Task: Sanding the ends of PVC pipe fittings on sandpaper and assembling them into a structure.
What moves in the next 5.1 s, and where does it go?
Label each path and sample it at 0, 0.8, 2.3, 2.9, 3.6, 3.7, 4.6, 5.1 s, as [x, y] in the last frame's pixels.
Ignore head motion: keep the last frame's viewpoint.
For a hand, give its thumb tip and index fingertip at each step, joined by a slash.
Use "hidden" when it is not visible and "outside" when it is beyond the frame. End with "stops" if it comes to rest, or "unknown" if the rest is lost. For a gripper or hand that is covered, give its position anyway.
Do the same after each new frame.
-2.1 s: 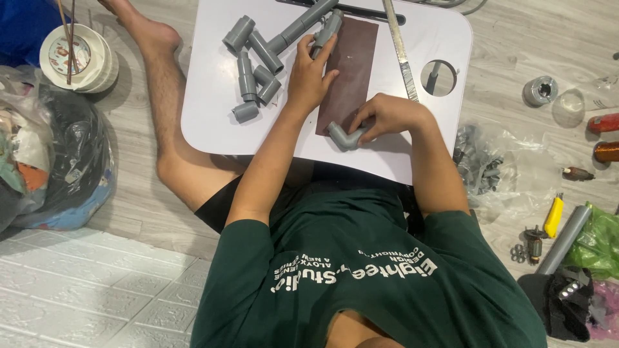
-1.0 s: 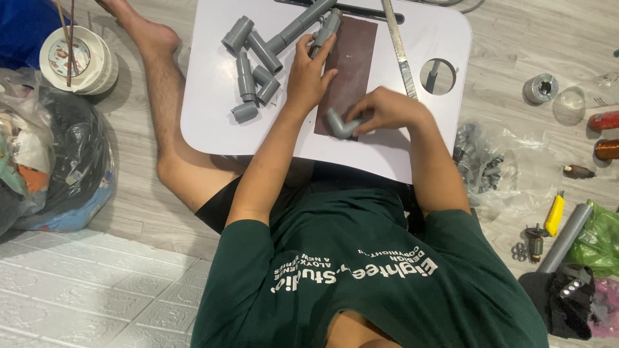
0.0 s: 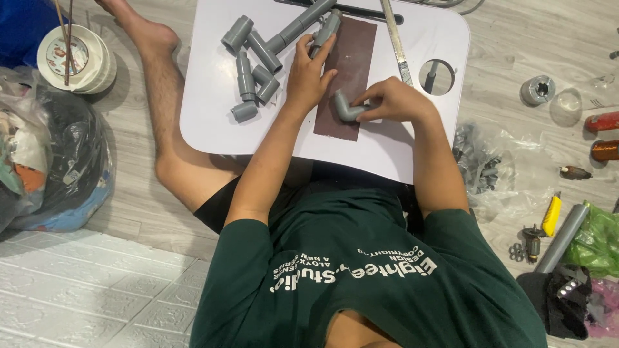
gray PVC elbow fitting: [346, 111] [345, 125] [357, 104] [340, 129] [349, 105] [350, 100] [375, 46] [372, 54]
short gray PVC pipe with coupling: [327, 30] [328, 29] [328, 29] [327, 31] [328, 29] [333, 32] [337, 35] [337, 38]
left hand: [332, 73]/[333, 36] [332, 73]/[334, 36] [332, 72]/[334, 36] [332, 72]/[334, 36] [331, 67]/[335, 36] [331, 58]/[336, 40] stops
right hand: [364, 123]/[356, 109] [366, 131]/[354, 116] [370, 117]/[366, 101] [352, 142]/[349, 124] [358, 121]/[359, 102] [360, 116]/[360, 99] [371, 64]/[375, 53] [367, 72]/[379, 39]

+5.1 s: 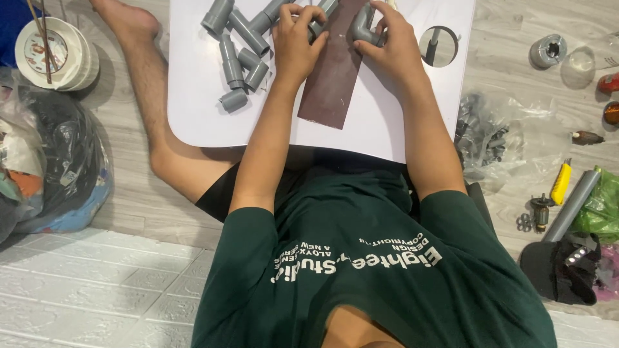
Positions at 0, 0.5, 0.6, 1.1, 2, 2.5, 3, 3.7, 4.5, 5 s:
gray PVC elbow fitting: [363, 28] [356, 37] [358, 36] [356, 36] [342, 70] [348, 64] [353, 50] [325, 97] [317, 110] [344, 54]
right hand: [359, 48]/[369, 10] [356, 55]/[359, 14] [356, 55]/[360, 13] [356, 58]/[361, 14] [354, 84]/[342, 51] [362, 79]/[350, 46] [364, 68]/[357, 46] [343, 104]/[329, 85] [335, 118]/[322, 102] [351, 75]/[350, 52]

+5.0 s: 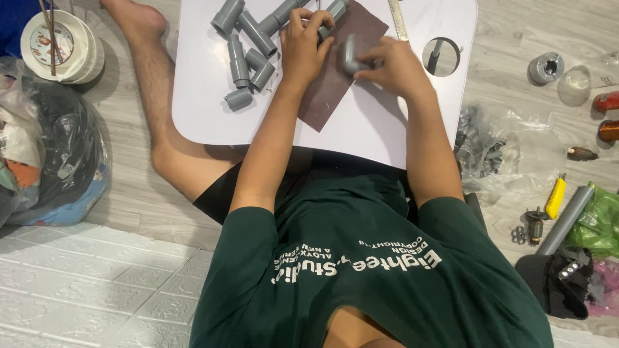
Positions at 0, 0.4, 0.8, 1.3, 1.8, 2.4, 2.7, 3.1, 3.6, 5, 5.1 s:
gray PVC elbow fitting: [352, 60] [359, 46] [360, 48] [357, 49] [368, 48] [357, 40] [364, 38] [360, 38] [359, 41] [375, 33] [357, 43]
left hand: [327, 42]/[329, 27] [328, 41]/[330, 26] [330, 48]/[331, 26] [332, 49]/[330, 21] [336, 54]/[332, 21] stops
right hand: [359, 81]/[359, 58] [361, 66]/[368, 49] [363, 63]/[369, 50] [361, 70]/[367, 56] [367, 62]/[376, 50] [360, 54]/[367, 41] [364, 53]/[370, 39] [363, 53]/[369, 39] [367, 58]/[369, 25] [375, 53]/[380, 27] [365, 59]/[367, 32]

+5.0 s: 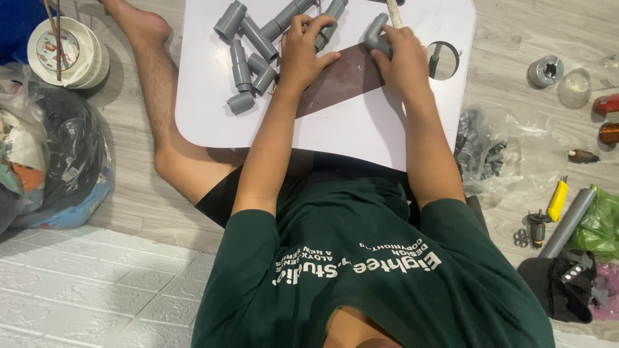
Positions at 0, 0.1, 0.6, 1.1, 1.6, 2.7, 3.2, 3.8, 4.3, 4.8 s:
gray PVC elbow fitting: [375, 36] [357, 46] [356, 48] [375, 36] [379, 36] [362, 52] [360, 54] [381, 40] [371, 46] [354, 53]
right hand: [375, 55]/[381, 30] [366, 61]/[368, 35] [366, 64]/[366, 39] [378, 56]/[382, 26] [376, 54]/[386, 18] [358, 66]/[361, 33] [357, 70]/[357, 35] [370, 58]/[386, 20] [363, 67]/[373, 29] [359, 75]/[364, 31]

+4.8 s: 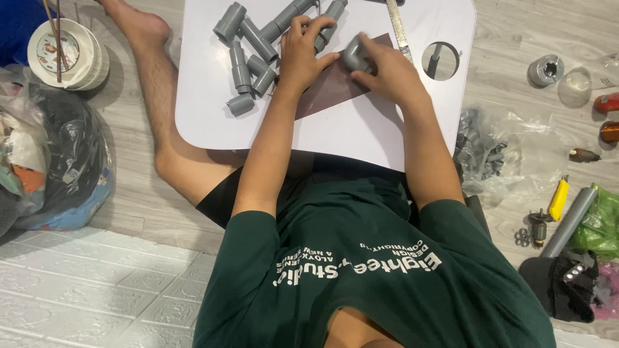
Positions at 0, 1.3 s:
right hand: [359, 76]/[364, 32] [361, 70]/[366, 47]

